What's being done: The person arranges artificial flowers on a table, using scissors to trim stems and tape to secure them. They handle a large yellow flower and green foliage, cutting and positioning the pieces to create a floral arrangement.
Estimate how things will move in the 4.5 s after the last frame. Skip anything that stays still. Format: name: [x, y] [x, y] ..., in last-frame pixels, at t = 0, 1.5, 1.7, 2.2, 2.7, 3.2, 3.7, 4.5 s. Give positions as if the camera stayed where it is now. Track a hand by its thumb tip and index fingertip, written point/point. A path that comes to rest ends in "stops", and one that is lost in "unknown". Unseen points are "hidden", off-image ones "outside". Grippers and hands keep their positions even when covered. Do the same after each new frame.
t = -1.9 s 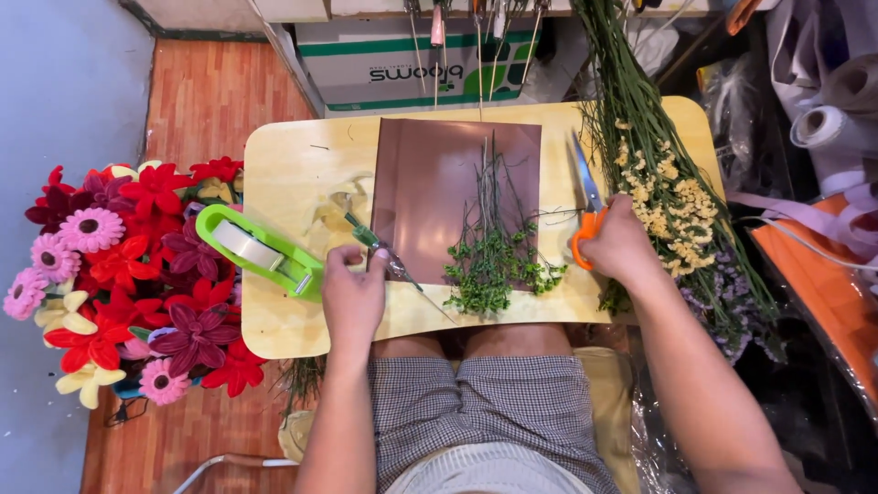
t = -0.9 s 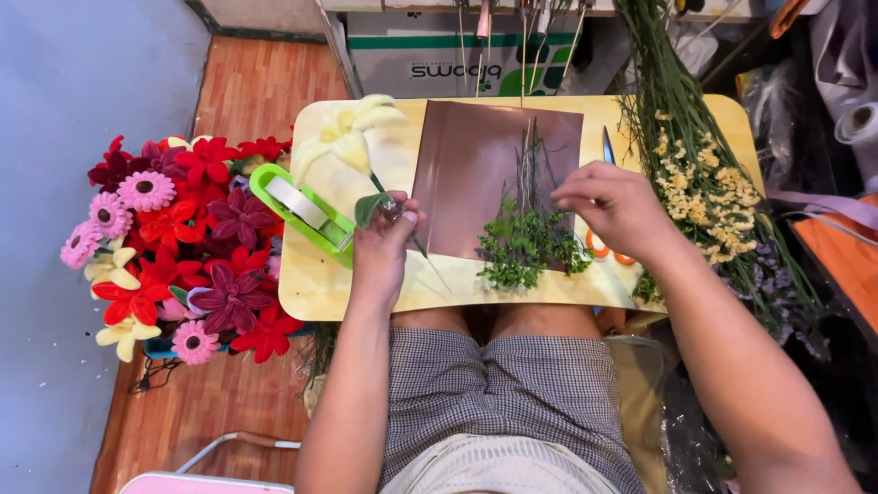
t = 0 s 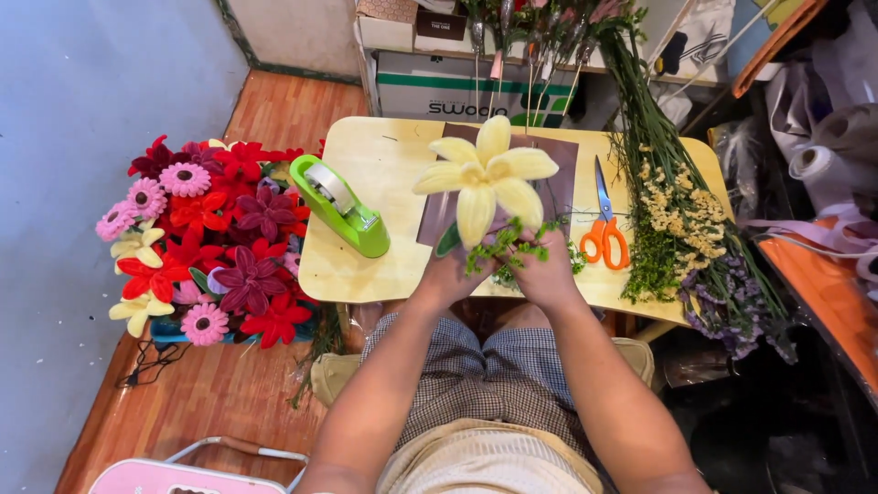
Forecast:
yellow artificial lily: [483, 181] [432, 207] [431, 203] [442, 196] [436, 192] [424, 184] [447, 190] [519, 229]
green foliage sprig: [508, 244] [429, 272] [424, 265] [434, 254] [431, 251] [419, 245] [437, 251] [493, 290]
green foliage sprig: hidden hidden hidden hidden [539, 224] [526, 160] [553, 100] [479, 160]
left hand: [507, 252]/[506, 231] [418, 223]/[447, 221] [417, 234]/[438, 232] [423, 239]/[421, 244] [404, 253]/[431, 249] [402, 243]/[421, 237] [436, 234]/[441, 216] [493, 271]/[495, 215]
right hand: [484, 247]/[486, 243] [559, 203]/[552, 197] [549, 184]/[544, 182] [524, 207]/[522, 207] [521, 202]/[519, 204] [587, 171]/[579, 166] [589, 168]/[586, 160] [510, 225]/[509, 205]

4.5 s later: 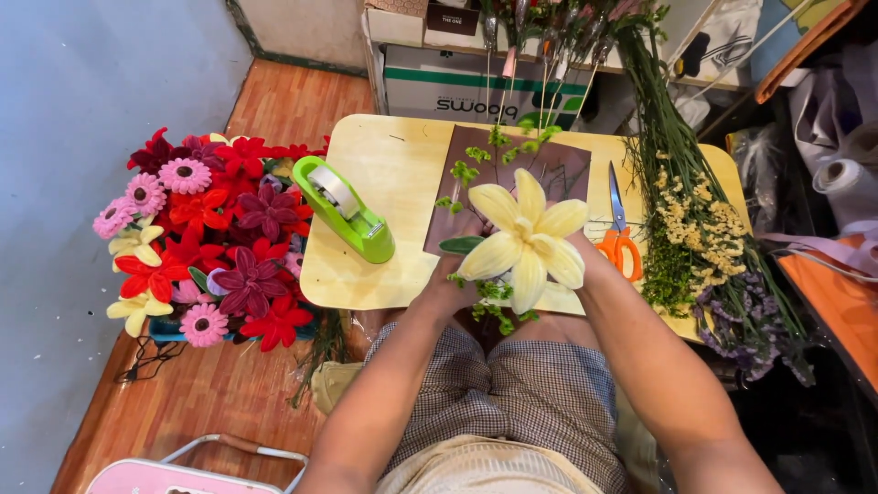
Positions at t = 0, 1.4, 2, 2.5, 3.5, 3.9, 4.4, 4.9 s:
yellow artificial lily: [523, 239] [458, 191] [429, 177] [406, 173] [435, 180] [469, 199] [481, 214] [496, 220]
green foliage sprig: [494, 302] [437, 256] [410, 234] [394, 237] [444, 251] [464, 264] [475, 286] [489, 287]
green foliage sprig: [483, 162] [413, 148] [382, 137] [350, 137] [374, 147] [408, 157] [423, 169] [432, 174]
green foliage sprig: hidden hidden hidden [531, 241] [562, 119] [568, 114] [539, 139] [547, 157]
left hand: [494, 281]/[497, 223] [499, 232]/[495, 236] [466, 202]/[485, 220] [452, 203]/[445, 232] [457, 234]/[449, 237] [473, 243]/[464, 247] [486, 242]/[476, 244] [486, 243]/[478, 245]
right hand: [514, 232]/[513, 210] [501, 221]/[496, 189] [491, 242]/[491, 236] [546, 253]/[540, 248] [598, 203]/[600, 198] [552, 222]/[555, 210] [497, 241]/[503, 225] [507, 242]/[511, 225]

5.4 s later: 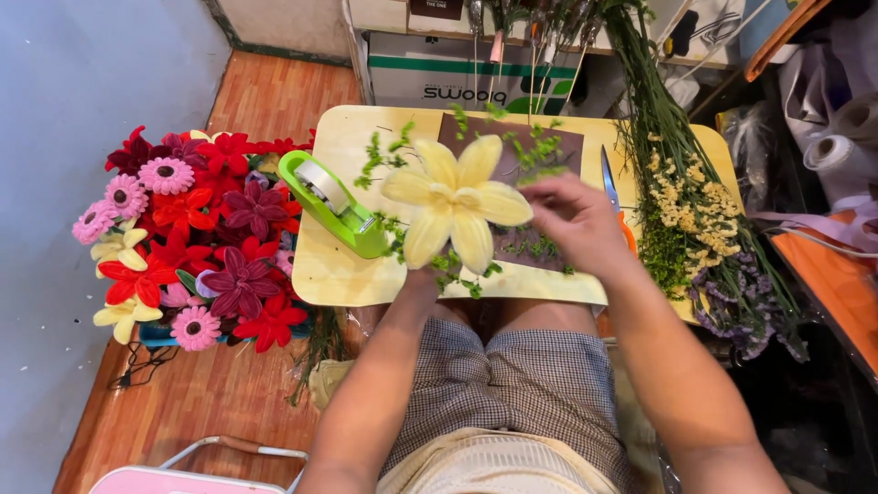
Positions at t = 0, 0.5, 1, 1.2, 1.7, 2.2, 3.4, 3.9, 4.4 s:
yellow artificial lily: [454, 200] [416, 187] [396, 167] [407, 168] [451, 187] [457, 191] [463, 160] [444, 155] [432, 164]
green foliage sprig: [456, 274] [429, 258] [421, 234] [425, 236] [463, 252] [473, 257] hidden hidden hidden
green foliage sprig: [384, 158] [343, 151] [325, 150] [336, 147] [377, 166] [380, 167] hidden hidden hidden
green foliage sprig: [521, 144] [470, 124] [430, 90] [444, 92] [490, 111] [493, 109] hidden hidden hidden
green foliage sprig: hidden [507, 217] [501, 170] [523, 154] [525, 208] [527, 195] hidden hidden hidden
left hand: [470, 222]/[462, 225] [455, 216]/[447, 219] [459, 215]/[452, 217] [465, 216]/[458, 218] [495, 217]/[486, 218] [484, 224]/[476, 224] [465, 223]/[454, 224] [469, 227]/[464, 223] [470, 249]/[458, 217]
right hand: [522, 209]/[521, 192] [466, 255]/[474, 253] [513, 223]/[516, 212] [522, 217]/[528, 211] [499, 237]/[498, 238] [502, 242]/[506, 221] [356, 218]/[360, 214] [452, 223]/[443, 230] [424, 236]/[454, 207]

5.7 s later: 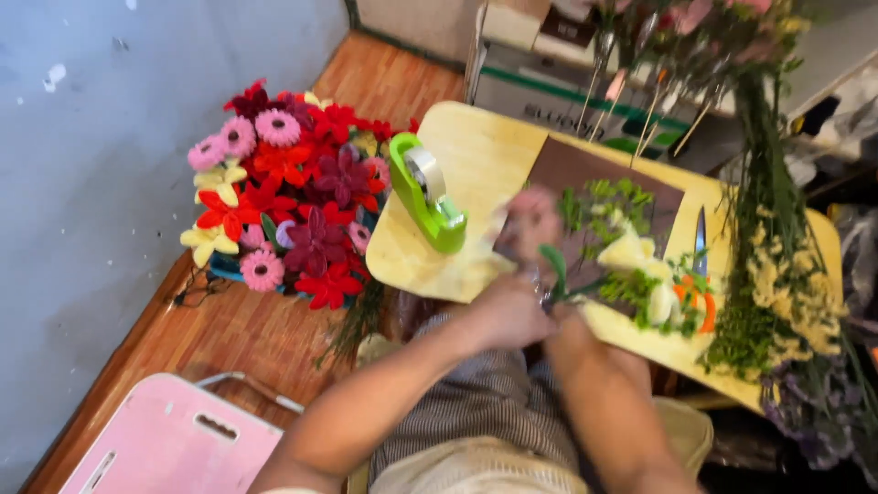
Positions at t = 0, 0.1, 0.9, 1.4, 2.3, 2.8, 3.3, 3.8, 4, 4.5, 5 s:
yellow artificial lily: [624, 268] [638, 266] [508, 119] [638, 299] [639, 149] [612, 143] [617, 202] [601, 181] [565, 182] [539, 189] [541, 197]
strip of clear tape: [505, 233] [529, 244] [524, 242] hidden hidden hidden hidden hidden hidden hidden hidden
left hand: [571, 323]/[543, 308] [575, 324]/[553, 311] [490, 213]/[493, 205] [538, 270]/[545, 270] [539, 219]/[548, 192] [541, 221]/[551, 201] [539, 219]/[541, 220] [541, 261]/[544, 221] [517, 262]/[521, 230] [504, 258]/[503, 254] [503, 269]/[502, 261]
right hand: [518, 196]/[512, 197] [515, 214]/[513, 213] [559, 287]/[557, 289] [605, 207]/[611, 223] [549, 235]/[557, 224] [587, 233]/[549, 221] [545, 243]/[552, 241] [536, 232]/[552, 236] [491, 255]/[503, 248] [445, 218]/[447, 219] [504, 260]/[507, 261]

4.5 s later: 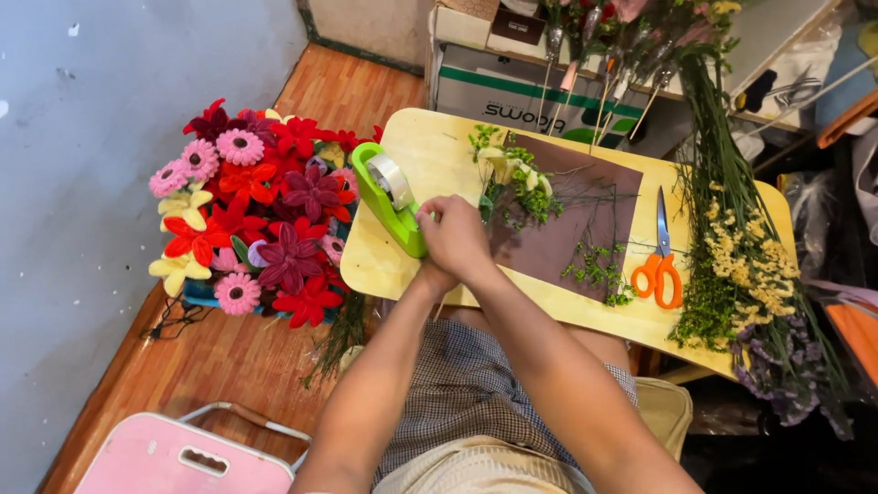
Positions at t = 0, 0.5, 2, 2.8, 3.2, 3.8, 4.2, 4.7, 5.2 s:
yellow artificial lily: [508, 178] [509, 186] [460, 167] [524, 186] [536, 187] [546, 191] [502, 257] [490, 231] [541, 217]
left hand: [480, 250]/[479, 246] [477, 260]/[476, 253] [419, 241]/[414, 222] [473, 261]/[465, 240] [467, 229]/[480, 228] [498, 236]/[489, 217] [483, 237]/[479, 230] [456, 234]/[462, 225] [513, 264]/[512, 237]
right hand: [416, 215]/[419, 215] [479, 251]/[482, 252] [428, 254]/[432, 257] [464, 245]/[456, 245] [487, 254]/[499, 245] [516, 256]/[507, 250] [506, 258]/[500, 256] [502, 276]/[506, 270] [552, 271]/[564, 275]

